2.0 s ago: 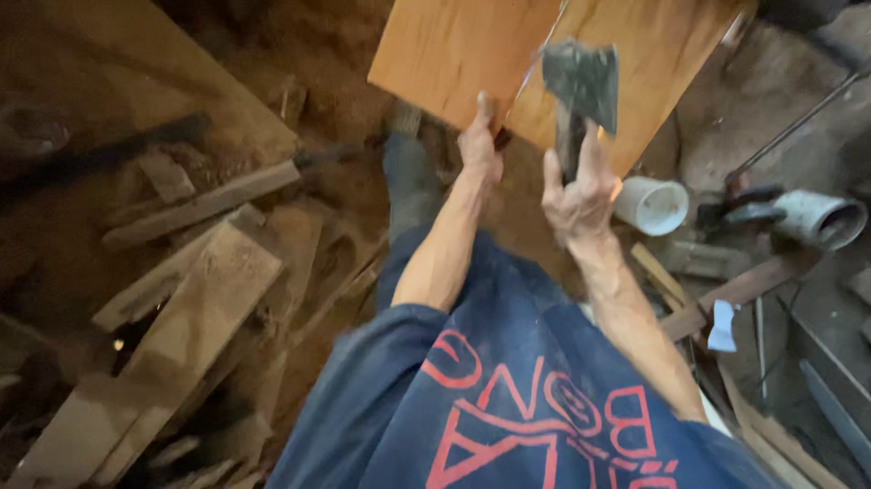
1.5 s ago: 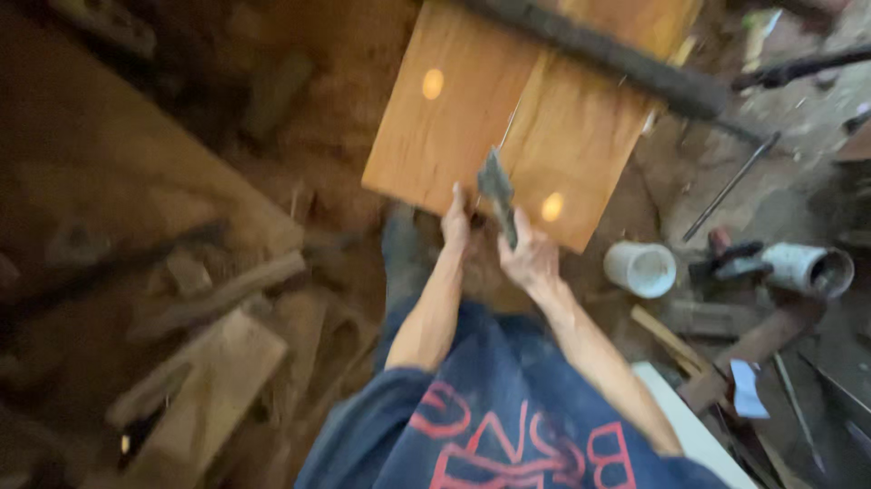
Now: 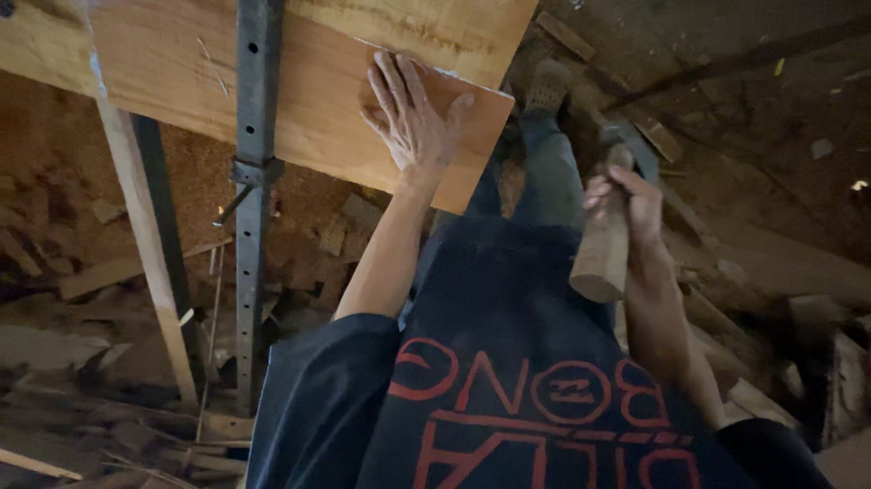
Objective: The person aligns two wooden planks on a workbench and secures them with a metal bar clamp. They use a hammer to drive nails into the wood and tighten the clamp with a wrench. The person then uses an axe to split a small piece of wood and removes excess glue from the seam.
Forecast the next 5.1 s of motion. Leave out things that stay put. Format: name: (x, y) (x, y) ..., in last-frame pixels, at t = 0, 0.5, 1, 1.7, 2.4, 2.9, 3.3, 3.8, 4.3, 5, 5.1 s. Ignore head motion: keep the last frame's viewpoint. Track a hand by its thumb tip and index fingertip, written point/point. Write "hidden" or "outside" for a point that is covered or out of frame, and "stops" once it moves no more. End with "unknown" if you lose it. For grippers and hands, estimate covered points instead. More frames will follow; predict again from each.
axe with wooden handle: (611, 206) (522, 186) (618, 186) (626, 196) (568, 169) (602, 58) outside outside outside outside outside
left hand: (470, 99)/(398, 58) (470, 94)/(399, 53) (471, 95)/(402, 56) (470, 95)/(396, 52) (472, 91)/(402, 48) (462, 100)/(426, 58) (444, 79)/(428, 82) (486, 104)/(499, 89) (470, 84)/(471, 69) (459, 82)/(469, 60) (460, 77)/(475, 53)
right hand: (619, 171)/(608, 183) (505, 163)/(503, 172) (616, 152)/(602, 166) (621, 160)/(617, 167) (551, 142)/(544, 148) (569, 100)/(579, 66) (540, 18)/outside outside outside (480, 11)/outside (482, 3)/outside

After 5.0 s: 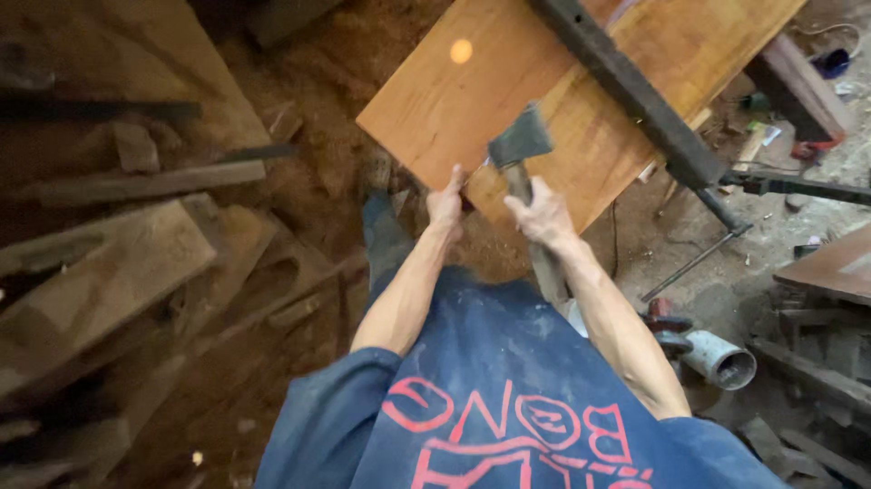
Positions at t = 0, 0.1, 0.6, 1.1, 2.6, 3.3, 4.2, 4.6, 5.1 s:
axe with wooden handle: (525, 193) (538, 191) (601, 196) (581, 188) (582, 191) stops
left hand: (461, 162)/(463, 174) (464, 164)/(463, 180) (390, 170)/(415, 173) (467, 174)/(442, 135) (454, 177)/(432, 137) (593, 198)/(576, 197) (705, 201)/(698, 196) (729, 183)/(728, 180) (822, 208)/(827, 181)
right hand: (510, 193)/(525, 188) (518, 196)/(527, 196) (580, 191)/(586, 196) (556, 186)/(570, 170) (562, 191)/(567, 179) (627, 293)/(610, 292) (694, 251)/(703, 239) (728, 215)/(737, 203) (792, 189)/(792, 175)

